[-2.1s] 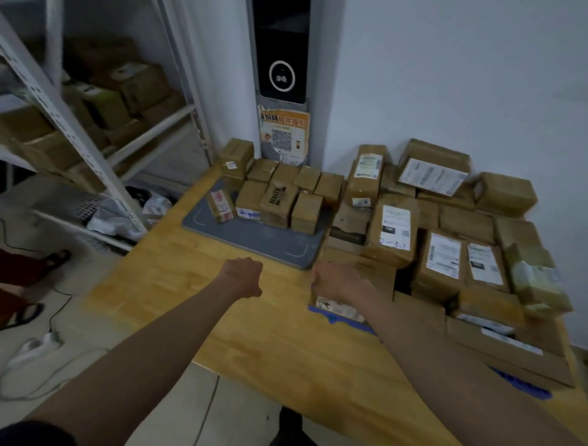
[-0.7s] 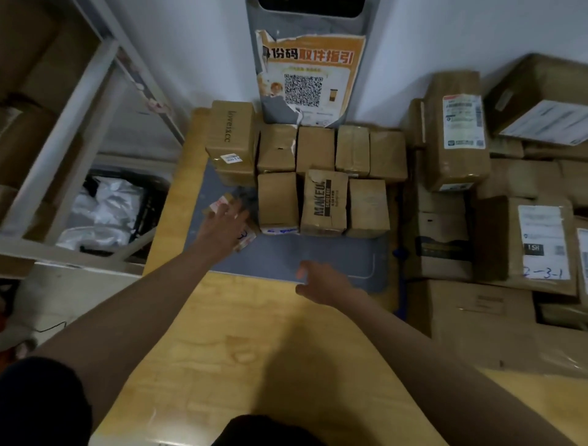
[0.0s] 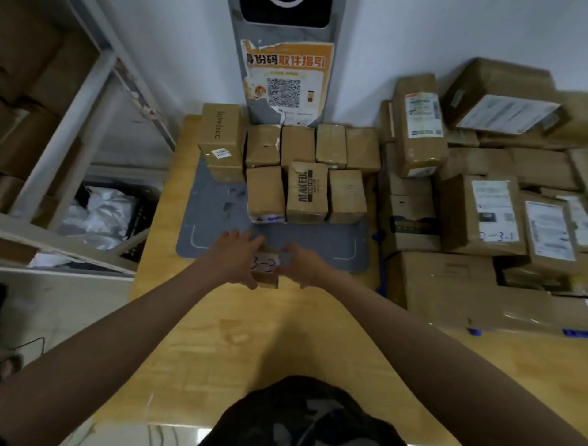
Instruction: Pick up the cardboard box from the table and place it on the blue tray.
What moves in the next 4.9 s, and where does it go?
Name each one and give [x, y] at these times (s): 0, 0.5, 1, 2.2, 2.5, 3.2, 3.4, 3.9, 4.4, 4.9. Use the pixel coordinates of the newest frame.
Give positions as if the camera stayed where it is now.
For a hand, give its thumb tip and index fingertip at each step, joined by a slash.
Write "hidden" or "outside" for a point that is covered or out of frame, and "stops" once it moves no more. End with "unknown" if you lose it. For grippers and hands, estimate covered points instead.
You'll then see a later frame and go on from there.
small box with red-printed label: [266, 267] [380, 302] [531, 348] outside outside [561, 247] [539, 252] [517, 267] stops
left hand: [255, 286]/[258, 243] [373, 328]/[373, 272] [494, 365]/[493, 308] [506, 253]/[533, 230] [497, 246]/[527, 223] [492, 245]/[514, 223] [485, 248]/[512, 217] [485, 246]/[509, 217] [488, 248]/[510, 219] [491, 255]/[501, 230]
right hand: [273, 267]/[282, 250] [386, 292]/[393, 280] [543, 346]/[541, 317] outside outside [545, 259]/[566, 235] [527, 267]/[545, 245] [523, 281]/[528, 259] [530, 278]/[547, 236] [559, 278]/[556, 261]

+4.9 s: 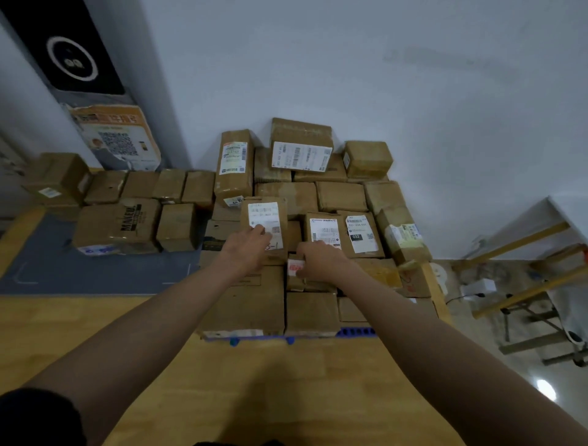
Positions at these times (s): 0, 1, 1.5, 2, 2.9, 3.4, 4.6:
plain light cardboard box: [177, 226] [177, 226] [177, 226] [180, 231] [158, 286] [155, 265] [181, 240]
cardboard box with blue-marked label: [95, 230] [95, 230] [95, 230] [95, 230] [95, 230] [95, 230] [75, 239]
left hand: [255, 259]/[265, 238] [134, 297]/[131, 281] [162, 251]/[159, 233] [175, 253]/[160, 226] [134, 337]/[134, 291] [118, 299]/[115, 268] [91, 252]/[52, 236]
right hand: [297, 271]/[301, 259] [180, 275]/[177, 254] [172, 253]/[180, 236] [175, 249]/[196, 220] [111, 319]/[169, 283] [115, 287]/[162, 263] [145, 247]/[194, 234]

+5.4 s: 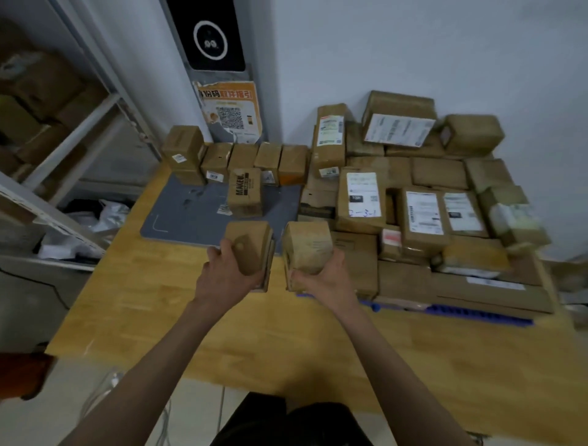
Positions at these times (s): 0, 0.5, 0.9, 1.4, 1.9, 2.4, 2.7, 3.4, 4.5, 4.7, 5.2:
plain light cardboard box: [308, 251] [396, 278] [454, 264] [509, 215] [494, 144] [458, 111] [449, 107] [443, 122] [436, 128] stops
cardboard box with blue-marked label: [249, 251] [326, 267] [376, 240] [423, 185] [422, 147] [399, 138] [397, 141] [377, 149] [367, 147] stops
left hand: [266, 273]/[235, 248] [346, 296]/[316, 259] [394, 272]/[367, 224] [449, 209]/[416, 167] [450, 162]/[418, 130] [423, 146]/[393, 122] [421, 149]/[392, 125] [401, 156]/[372, 136] [393, 154]/[361, 131] [396, 154]/[363, 131] [341, 188]/[320, 190]
right hand: [289, 272]/[323, 251] [372, 297]/[413, 280] [428, 279]/[479, 269] [487, 223]/[533, 213] [482, 155]/[516, 146] [441, 118]/[477, 101] [435, 111]/[466, 97] [424, 138]/[442, 128] [428, 154]/[431, 156] [438, 156]/[444, 157] [399, 176]/[395, 169]

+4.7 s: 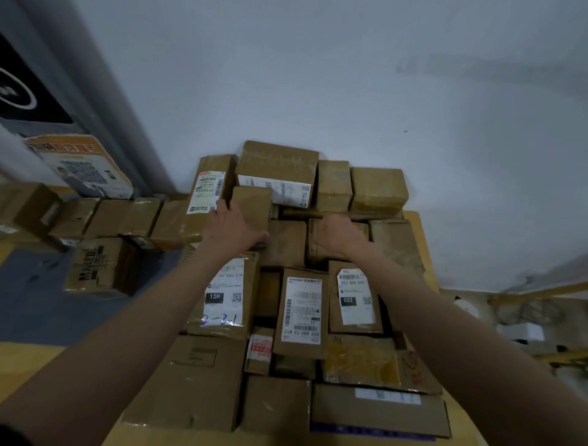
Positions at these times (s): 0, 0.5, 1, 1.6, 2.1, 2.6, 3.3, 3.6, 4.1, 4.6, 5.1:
cardboard box with black MAKE lettering: [101, 267] [101, 267] [101, 267] [101, 267] [101, 267] [95, 270] [128, 271] [158, 266] [184, 263] [190, 270] [190, 270]
left hand: [269, 235]/[232, 202] [158, 313]/[132, 312] [51, 358]/[43, 344] [41, 331]/[33, 309] [83, 291]/[69, 278] [85, 292]/[77, 280] [102, 309]/[102, 284] [124, 297]/[129, 264] [152, 286]/[164, 266] [128, 311]/[131, 279] [23, 348]/[28, 324]
right hand: [319, 236]/[324, 241] [233, 297]/[239, 277] [139, 344]/[148, 322] [81, 343]/[101, 317] [100, 298]/[120, 276] [91, 299]/[101, 283] [118, 314]/[133, 280] [143, 307]/[145, 272] [149, 298]/[152, 272] [120, 313]/[126, 293] [77, 345]/[80, 323]

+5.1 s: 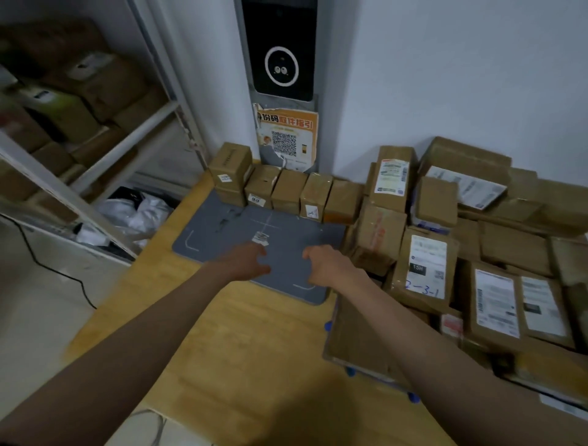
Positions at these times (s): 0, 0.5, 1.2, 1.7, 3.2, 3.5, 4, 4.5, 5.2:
narrow clear-taped cardboard box: [315, 196] [315, 196] [315, 196] [317, 190] [305, 199] [355, 206] [452, 224] [544, 222] [525, 223]
cardboard box with orange tape: [343, 201] [343, 201] [343, 201] [344, 202] [366, 203] [424, 215] [536, 245] outside [583, 247]
left hand: [271, 267]/[264, 251] [273, 224]/[269, 213] [326, 201]/[312, 182] [328, 203]/[313, 178] [318, 239]/[278, 181] [368, 251]/[330, 181] [467, 272]/[420, 194] [559, 256]/[501, 193] [540, 249]/[490, 208]
right hand: [313, 275]/[307, 259] [304, 219]/[321, 206] [323, 204]/[340, 196] [326, 206]/[344, 201] [341, 231]/[394, 196] [395, 245]/[466, 218] [508, 274]/outside outside [577, 265]/outside

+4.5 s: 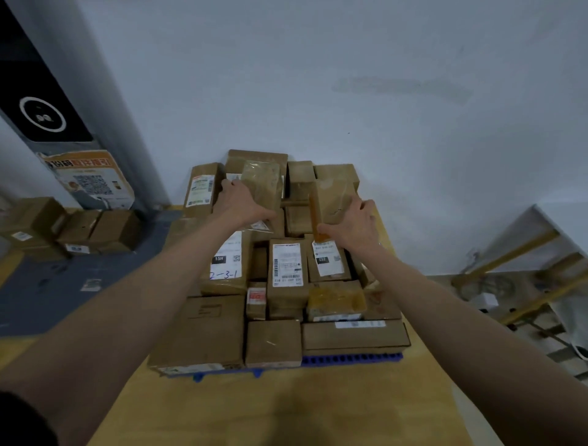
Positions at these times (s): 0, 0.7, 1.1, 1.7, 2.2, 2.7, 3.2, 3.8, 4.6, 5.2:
narrow clear-taped cardboard box: [262, 193] [270, 203] [268, 206] stops
cardboard box with orange tape: [333, 208] [324, 205] [307, 205] [300, 205] stops
left hand: [277, 214]/[234, 180] [290, 214]/[257, 194] [287, 210]/[257, 194] [281, 208]/[254, 198] [281, 205]/[252, 194] [281, 206]/[252, 193] [282, 207]/[250, 194] [280, 204]/[252, 194] [169, 275]/[164, 261] [56, 316]/[57, 295]
right hand: [319, 227]/[355, 199] [315, 218]/[342, 195] [295, 215]/[322, 196] [285, 217]/[312, 197] [291, 219]/[315, 200] [285, 218]/[309, 197] [287, 214]/[310, 198] [308, 223]/[317, 207] [223, 269]/[222, 247] [109, 304]/[118, 288]

